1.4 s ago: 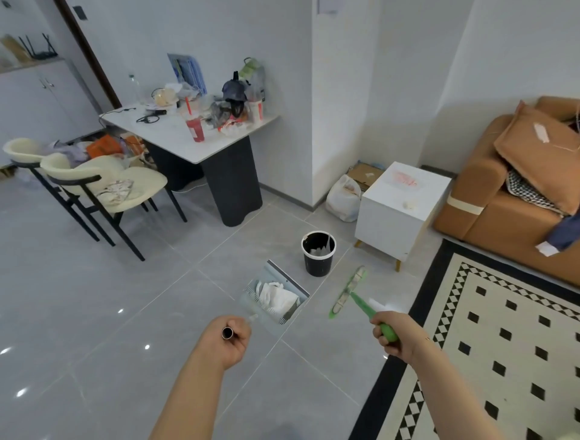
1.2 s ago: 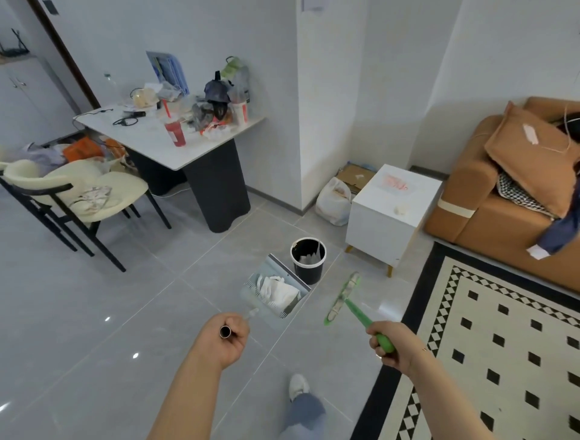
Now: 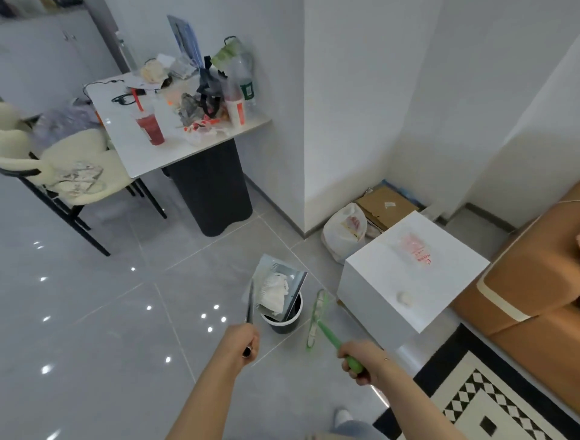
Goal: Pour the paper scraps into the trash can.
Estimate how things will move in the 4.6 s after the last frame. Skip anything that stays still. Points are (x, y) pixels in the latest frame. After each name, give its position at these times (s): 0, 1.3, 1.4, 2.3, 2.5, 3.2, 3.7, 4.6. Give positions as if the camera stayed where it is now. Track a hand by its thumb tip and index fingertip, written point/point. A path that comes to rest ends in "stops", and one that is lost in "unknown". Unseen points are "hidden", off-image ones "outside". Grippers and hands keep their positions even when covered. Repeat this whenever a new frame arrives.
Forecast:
translucent long-handled dustpan: (275, 288) (299, 262) (297, 261) (299, 281) (299, 276) (300, 271) (293, 257) (229, 268)
green broom: (321, 324) (343, 310) (340, 311) (346, 314) (347, 317) (348, 315) (349, 321) (293, 322)
white crumpled paper scraps: (274, 292) (281, 297) (284, 306) stops
left hand: (254, 340)/(258, 335) (284, 347)/(286, 337) (284, 348)/(287, 338) (283, 365)/(289, 353) (282, 363)/(288, 351) (284, 367)/(289, 346) (279, 351)/(278, 341) (215, 302)/(216, 297)
right hand: (343, 358)/(345, 356) (366, 346)/(370, 346) (365, 347)/(369, 346) (370, 352)/(373, 351) (372, 354)/(374, 353) (373, 350)/(373, 350) (369, 352)/(369, 353) (310, 348)/(310, 349)

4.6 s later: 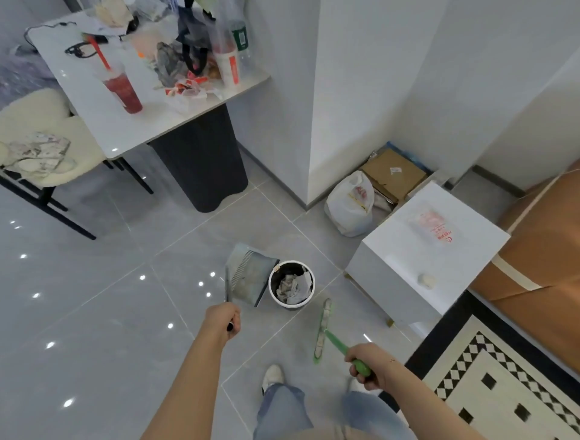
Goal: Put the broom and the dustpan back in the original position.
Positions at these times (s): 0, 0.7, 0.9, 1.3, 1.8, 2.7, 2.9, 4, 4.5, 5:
translucent long-handled dustpan: (249, 275) (295, 266) (317, 272) (339, 281) (278, 252) (250, 156) (253, 143) (265, 122) (268, 112) (261, 112)
green broom: (327, 334) (346, 316) (370, 325) (397, 335) (309, 327) (285, 173) (286, 158) (273, 131) (266, 122) (262, 123)
black trash can with white rim: (292, 285) (323, 298) (341, 305) (363, 311) (356, 301) (356, 301) (356, 301) (356, 301) (356, 301) hidden
white crumpled paper scraps: (294, 288) (324, 301) (342, 308) (362, 314) (360, 305) (360, 305) (360, 305) (360, 305) (360, 305) hidden
left hand: (237, 315)/(238, 311) (284, 307)/(288, 301) (304, 311)/(306, 304) (319, 309)/(315, 303) (259, 282)/(258, 277) (235, 164)/(241, 166) (237, 149)/(241, 150) (274, 113)/(276, 114) (278, 97)/(282, 103) (263, 97)/(264, 101)
right hand: (349, 364)/(350, 365) (364, 343)/(364, 343) (381, 347)/(386, 348) (400, 357)/(404, 356) (333, 314)/(339, 312) (295, 188)/(299, 190) (300, 174)/(302, 181) (283, 137)/(286, 146) (273, 128)/(276, 138) (281, 119)/(282, 121)

